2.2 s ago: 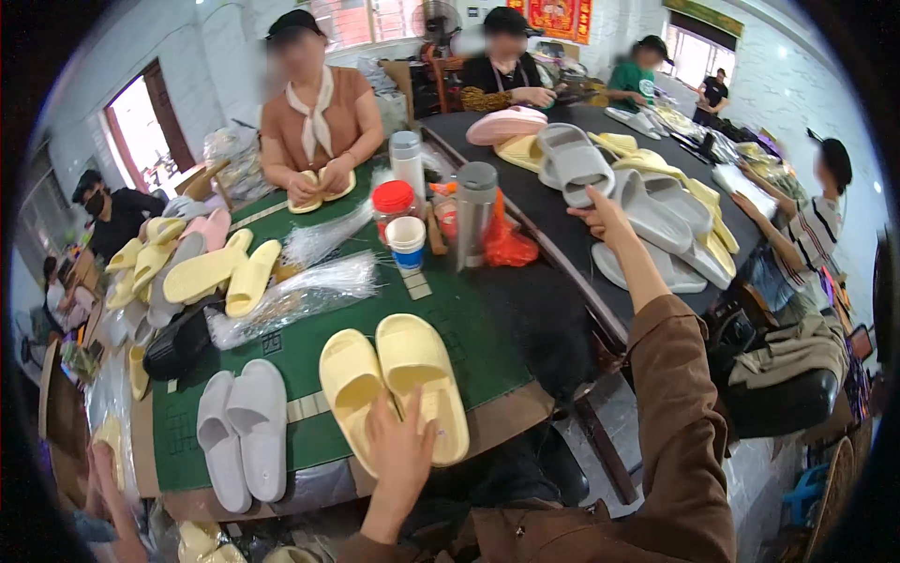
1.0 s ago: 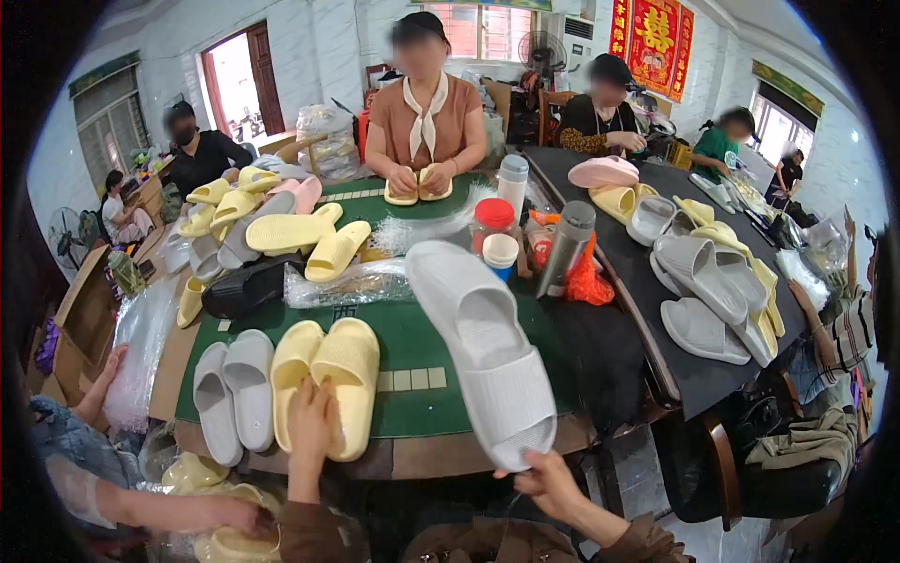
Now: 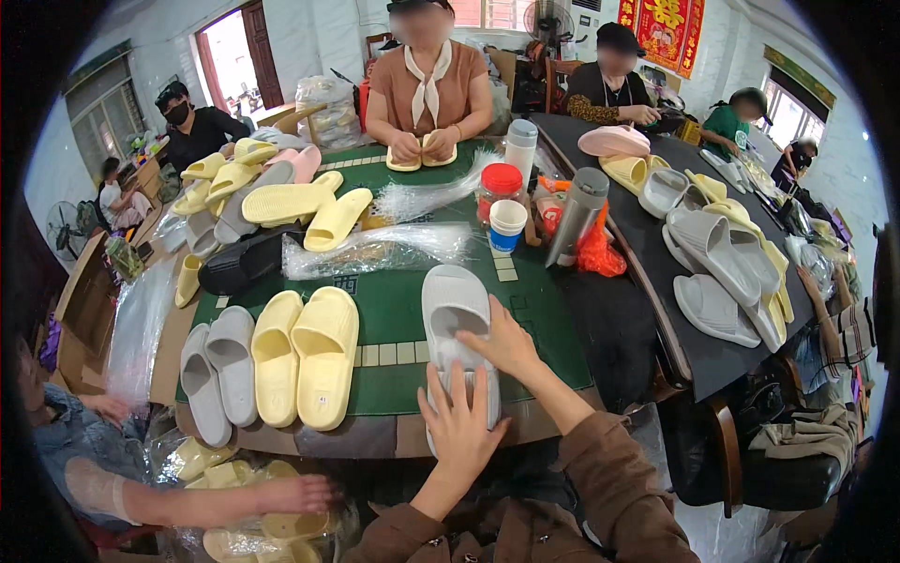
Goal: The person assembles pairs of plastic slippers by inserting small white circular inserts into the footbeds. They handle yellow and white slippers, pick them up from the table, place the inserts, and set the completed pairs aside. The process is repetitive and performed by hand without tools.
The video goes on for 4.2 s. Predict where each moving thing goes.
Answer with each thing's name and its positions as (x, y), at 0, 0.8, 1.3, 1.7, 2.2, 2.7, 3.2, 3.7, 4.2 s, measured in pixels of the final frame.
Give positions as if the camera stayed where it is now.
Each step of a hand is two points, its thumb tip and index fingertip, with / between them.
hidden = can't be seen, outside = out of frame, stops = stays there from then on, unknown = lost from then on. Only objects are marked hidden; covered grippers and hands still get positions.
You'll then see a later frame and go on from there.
grey slipper: (463, 394) (426, 386) (436, 374) stops
grey slipper: (457, 317) (488, 343) (500, 370) stops
thin clear plastic tie: hidden hidden hidden (536, 383) (550, 403) (563, 410) (519, 418) (481, 461) hidden
left hand: (499, 421)/(479, 372) (409, 408)/(410, 385) (435, 383)/(428, 361) (448, 402)/(449, 376) (509, 448)/(519, 430) (456, 466)/(467, 453) (391, 420)/(398, 416) (441, 414)/(445, 403) (482, 386)/(443, 344)
right hand: (466, 332)/(494, 295) (515, 322)/(498, 299) (532, 357)/(527, 317) (556, 364)/(552, 343) (601, 363)/(581, 341) (605, 362)/(598, 365) (589, 383)/(581, 379) (516, 393)/(512, 381) (480, 358)/(485, 356)

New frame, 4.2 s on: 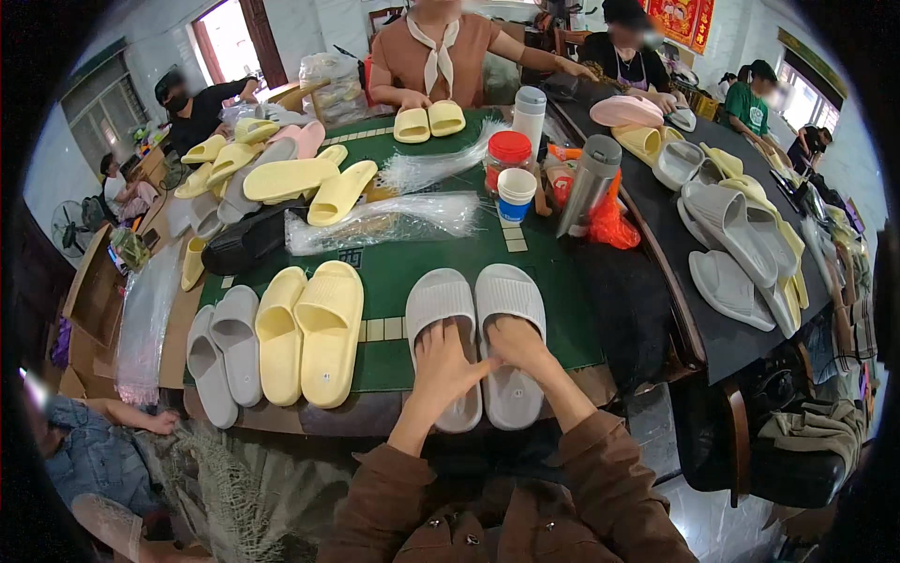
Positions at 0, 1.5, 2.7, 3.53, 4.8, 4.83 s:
left hand: (490, 361)/(450, 317) (492, 339)/(466, 328) (458, 262)/(462, 266) stops
right hand: (489, 332)/(494, 330) (462, 249)/(460, 251) (470, 254)/(465, 250) (469, 255)/(462, 250) (463, 257)/(461, 260) (463, 256)/(462, 259)

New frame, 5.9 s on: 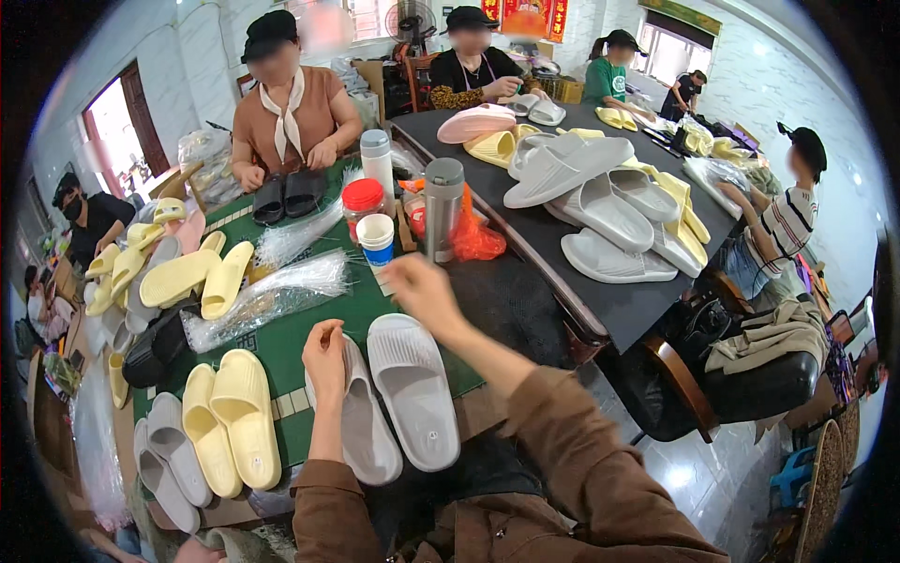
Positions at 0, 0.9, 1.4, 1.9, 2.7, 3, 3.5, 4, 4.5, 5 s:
grey slipper: (359, 410) (359, 410) (359, 410) (359, 410) (359, 410) (343, 399) (341, 405) (131, 468) (132, 471) (136, 477)
grey slipper: (413, 390) (413, 390) (413, 390) (413, 390) (413, 390) (413, 384) (412, 397) (169, 450) (163, 455) (164, 462)
grey slipper: (568, 169) (594, 100) (581, 183) (564, 207) (559, 207) (579, 204) (544, 298) (367, 372) (334, 401) (317, 406)
grey slipper: (541, 151) (610, 113) (618, 187) (610, 251) (601, 255) (599, 266) (588, 259) (434, 360) (391, 371) (376, 390)
left hand: (336, 328)/(339, 325) (341, 336)/(343, 333) (347, 333)/(348, 330) (343, 335)/(345, 333) (394, 446)/(381, 420) (415, 407)/(395, 381) (391, 405)/(377, 388) (154, 447)/(147, 449) (158, 473)/(140, 463) (349, 375)/(326, 350)
right hand: (388, 276)/(385, 273) (619, 123)/(629, 115) (652, 210)/(658, 189) (639, 270)/(631, 251) (587, 235)/(580, 223) (607, 231)/(594, 218) (595, 280)/(589, 260) (405, 350)/(407, 342) (355, 385)/(377, 368) (355, 394)/(363, 382)

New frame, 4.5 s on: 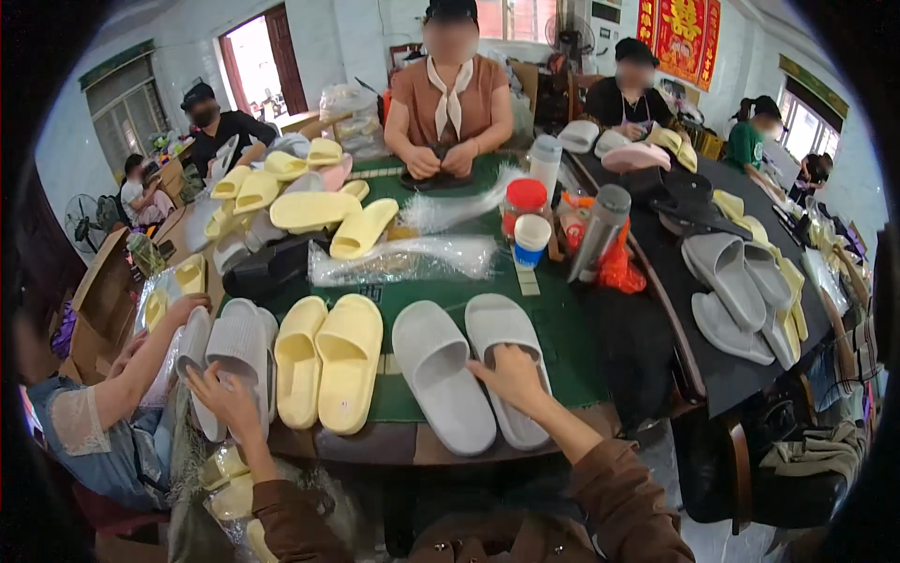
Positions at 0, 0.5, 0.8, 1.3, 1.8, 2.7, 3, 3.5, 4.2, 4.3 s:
grey slipper: (510, 366) (497, 378) (507, 380) stops
thin clear plastic tie: hidden hidden hidden hidden (507, 271) (482, 288) (475, 293) (489, 295) (492, 291) (496, 291)
left hand: (225, 377)/(210, 361) (472, 355)/(460, 325) (482, 360)/(477, 330) (476, 368)/(476, 334) (477, 363)/(472, 337) (480, 365)/(466, 334) (483, 366)/(467, 333) (479, 363)/(467, 334) (467, 369)/(466, 335) (470, 368)/(468, 335)
right hand: (470, 366)/(494, 359) (473, 376)/(482, 367) (530, 302)/(523, 308) (502, 278)/(502, 272) (513, 278)/(515, 275) (473, 310)/(475, 305) (491, 288)/(489, 283) (512, 292)/(506, 289) stops

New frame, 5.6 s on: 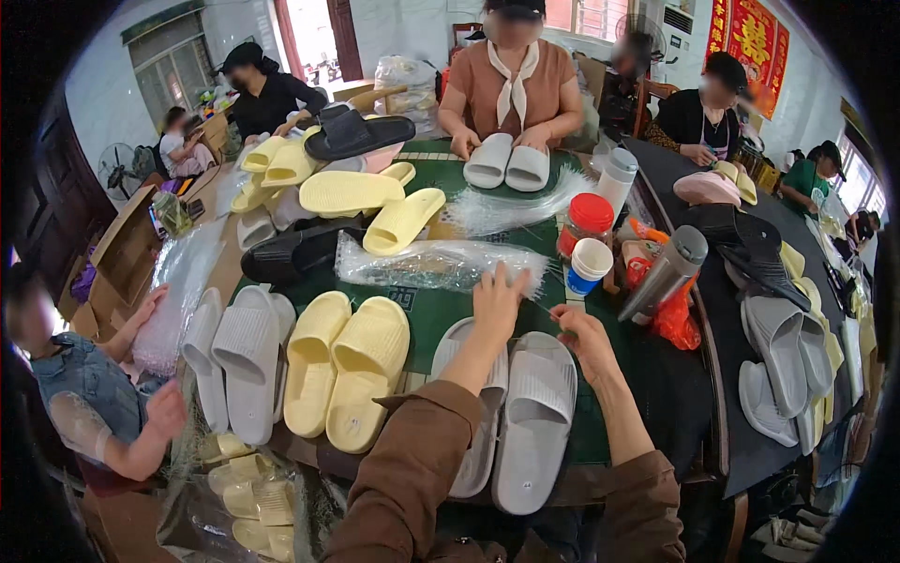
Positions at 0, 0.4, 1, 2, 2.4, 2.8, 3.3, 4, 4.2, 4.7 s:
thin clear plastic tie: (543, 307) (558, 287) (622, 327) (521, 505) (483, 512) (508, 525) (518, 438) (523, 329) (529, 328) (530, 331)
left hand: (517, 294)/(528, 269) (516, 292)/(518, 268) (508, 292)/(509, 265) (527, 459)/(551, 427) (409, 400)/(417, 384) (447, 465)/(462, 439) (486, 413)/(473, 382) (519, 435)/(497, 389) (515, 434)/(498, 390) (513, 410)/(493, 391)
right hand: (567, 317)/(563, 325) (597, 288)/(592, 293) (698, 341)/(706, 334) (550, 535)/(539, 539) outside (599, 468)/(593, 460) (533, 421)/(540, 394) (514, 409)/(522, 404) (516, 416)/(523, 413) (514, 399)/(520, 387)

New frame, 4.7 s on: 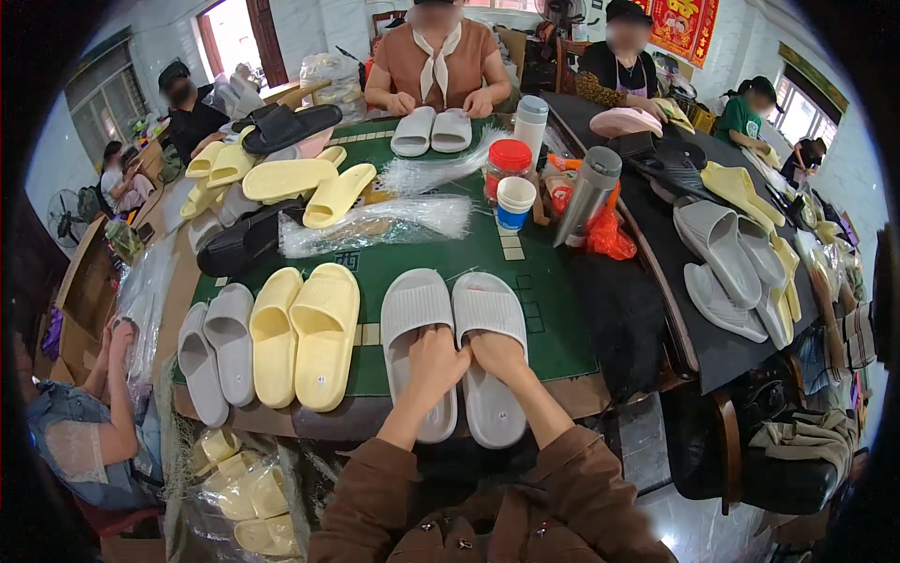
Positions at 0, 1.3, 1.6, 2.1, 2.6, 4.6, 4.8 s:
thin clear plastic tie: (467, 272) (450, 272) (447, 277) (464, 275) (455, 261) (462, 274) (458, 274)
left hand: (467, 346)/(445, 334) (468, 344)/(450, 333) (469, 347)/(451, 335) (468, 363)/(442, 341) (450, 262)/(452, 253) (456, 271)/(454, 265) (451, 270)/(449, 266)
right hand: (466, 338)/(470, 329) (458, 262)/(455, 258) (444, 269)/(442, 268) (475, 254)/(472, 256) (463, 251)/(454, 247) (468, 264)/(465, 260) (469, 261)/(467, 258)

